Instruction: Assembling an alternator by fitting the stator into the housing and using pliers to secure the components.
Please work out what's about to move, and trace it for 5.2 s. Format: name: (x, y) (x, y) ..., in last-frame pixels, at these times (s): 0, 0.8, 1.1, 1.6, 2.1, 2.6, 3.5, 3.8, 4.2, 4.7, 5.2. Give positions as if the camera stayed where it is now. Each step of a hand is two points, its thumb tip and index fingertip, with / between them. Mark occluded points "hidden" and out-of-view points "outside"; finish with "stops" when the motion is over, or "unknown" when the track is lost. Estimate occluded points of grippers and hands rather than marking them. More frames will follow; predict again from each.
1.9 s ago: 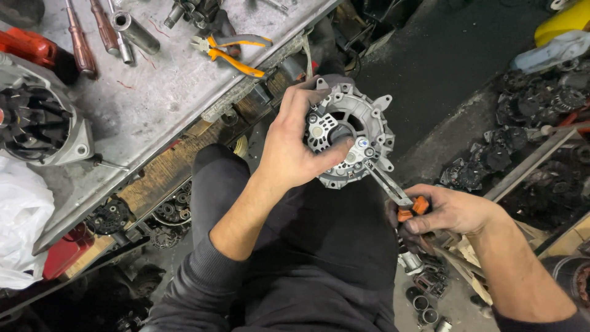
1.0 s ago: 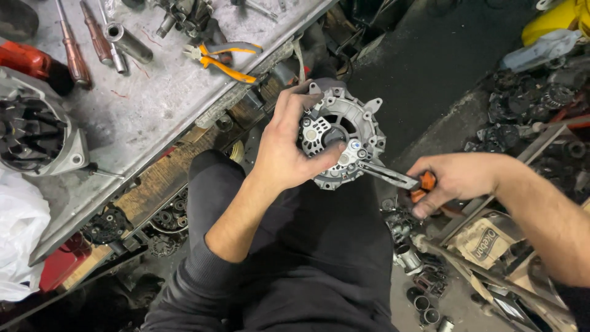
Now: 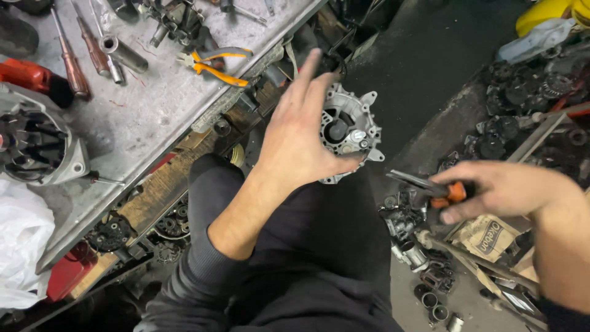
silver alternator housing with stator and rectifier: (339, 132) (349, 133) (350, 132) (348, 133) (350, 132) (349, 133) (348, 138) (348, 141) (347, 140) (338, 140) (335, 123)
long-nose pliers with orange and black handles: (446, 193) (381, 224) (372, 227) (362, 220) (349, 224) (342, 223) (390, 212) (406, 194) (429, 196) (400, 203) (401, 205)
left hand: (354, 157)/(333, 79) (349, 172)/(347, 120) (348, 169)/(347, 121) (350, 165)/(344, 121) (351, 164)/(344, 120) (352, 165)/(343, 121) (349, 170)/(341, 128) (348, 174)/(341, 132) (351, 174)/(340, 131) (331, 191)/(335, 128) (355, 169)/(320, 114)
right hand: (443, 221)/(426, 194) (378, 243)/(361, 229) (371, 247)/(352, 232) (356, 236)/(340, 223) (340, 231)/(327, 228) (333, 231)/(319, 226) (385, 234)/(380, 218) (402, 221)/(398, 200) (434, 225)/(418, 201) (385, 225)/(377, 206) (396, 223)/(378, 209)

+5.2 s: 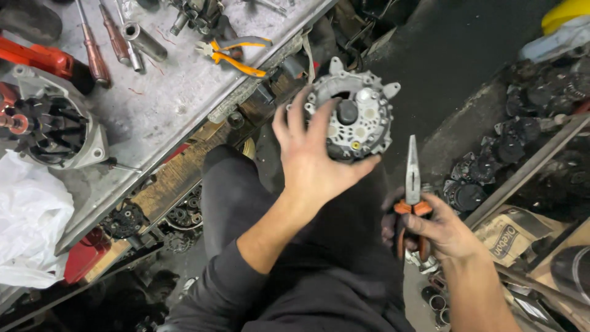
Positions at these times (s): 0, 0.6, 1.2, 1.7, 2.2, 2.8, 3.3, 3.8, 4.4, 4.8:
long-nose pliers with orange and black handles: (413, 203) (381, 219) (372, 205) (367, 202) (366, 204) (378, 203) (375, 210) (376, 208) (376, 206) (380, 205)
left hand: (369, 163)/(336, 105) (364, 151)/(344, 104) (367, 141)/(342, 96) (365, 140)/(341, 95) (367, 141)/(344, 97) (368, 144)/(344, 100) (367, 145)/(346, 100) (366, 146)/(343, 102) stops
right hand: (407, 220)/(389, 206) (377, 236)/(357, 221) (368, 220)/(348, 207) (371, 213)/(343, 209) (361, 215)/(349, 215) (381, 225)/(359, 214) (372, 228)/(350, 215) (372, 226)/(354, 215) (376, 225)/(356, 215) (380, 224)/(364, 219)

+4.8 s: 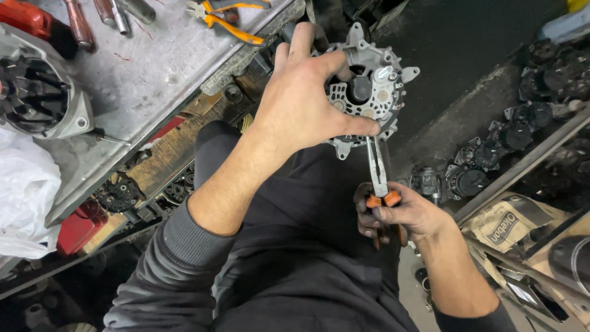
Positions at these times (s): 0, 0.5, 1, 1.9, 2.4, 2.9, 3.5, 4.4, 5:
silver alternator housing with stator and rectifier: (362, 93) (359, 96) (362, 95) (375, 90) (373, 99) (355, 103) (330, 71) (334, 76) (335, 79)
long-nose pliers with orange and black handles: (382, 196) (387, 193) (437, 154) (402, 191) (388, 210) (385, 193) (387, 127) (355, 166) (382, 165)
left hand: (367, 133)/(343, 80) (364, 137)/(342, 84) (364, 140)/(344, 84) (369, 156)/(351, 84) (382, 151)/(350, 83) (362, 123)/(369, 23) (346, 89)/(322, 21) (350, 92)/(331, 28) (352, 95)/(332, 32)
right hand: (380, 216)/(363, 208) (382, 224)/(367, 201) (444, 192)/(429, 166) (381, 210)/(376, 192) (373, 227)/(362, 202) (367, 202)/(361, 181) (365, 135)/(363, 124) (342, 176)/(331, 174) (372, 175)/(362, 176)

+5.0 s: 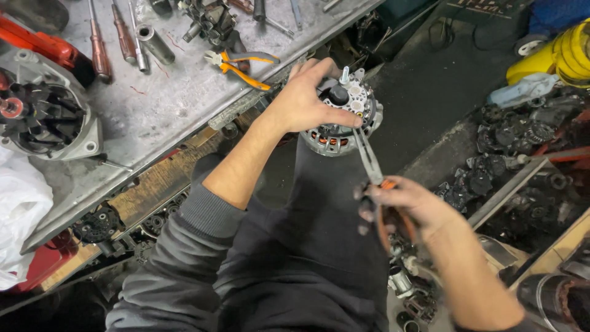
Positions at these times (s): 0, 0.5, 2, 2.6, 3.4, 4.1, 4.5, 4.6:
silver alternator housing with stator and rectifier: (340, 113) (341, 118) (355, 112) (362, 114) (346, 105) stops
long-nose pliers with orange and black handles: (379, 183) (401, 169) (387, 196) (349, 167) (339, 216) (356, 204) (352, 196) (352, 196)
left hand: (355, 125)/(337, 79) (351, 132)/(337, 82) (349, 161)/(354, 79) (344, 156)/(360, 79) (363, 137)/(320, 84) (349, 127)/(323, 94) (351, 117)/(328, 93) (351, 117)/(328, 93)
right hand: (372, 190)/(362, 193) (393, 170)/(393, 179) (375, 212)/(371, 207) (336, 159)/(313, 163) (324, 227)/(321, 214) (344, 213)/(338, 201) (346, 214)/(333, 193) (346, 214)/(332, 193)

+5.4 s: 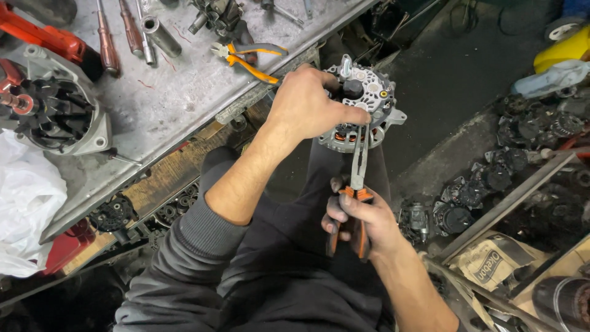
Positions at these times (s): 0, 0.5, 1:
long-nose pliers with orange and black handles: (356, 189) (355, 189) (396, 180)
right hand: (347, 195)/(335, 188) (345, 193)/(332, 192) (396, 178)/(387, 197)

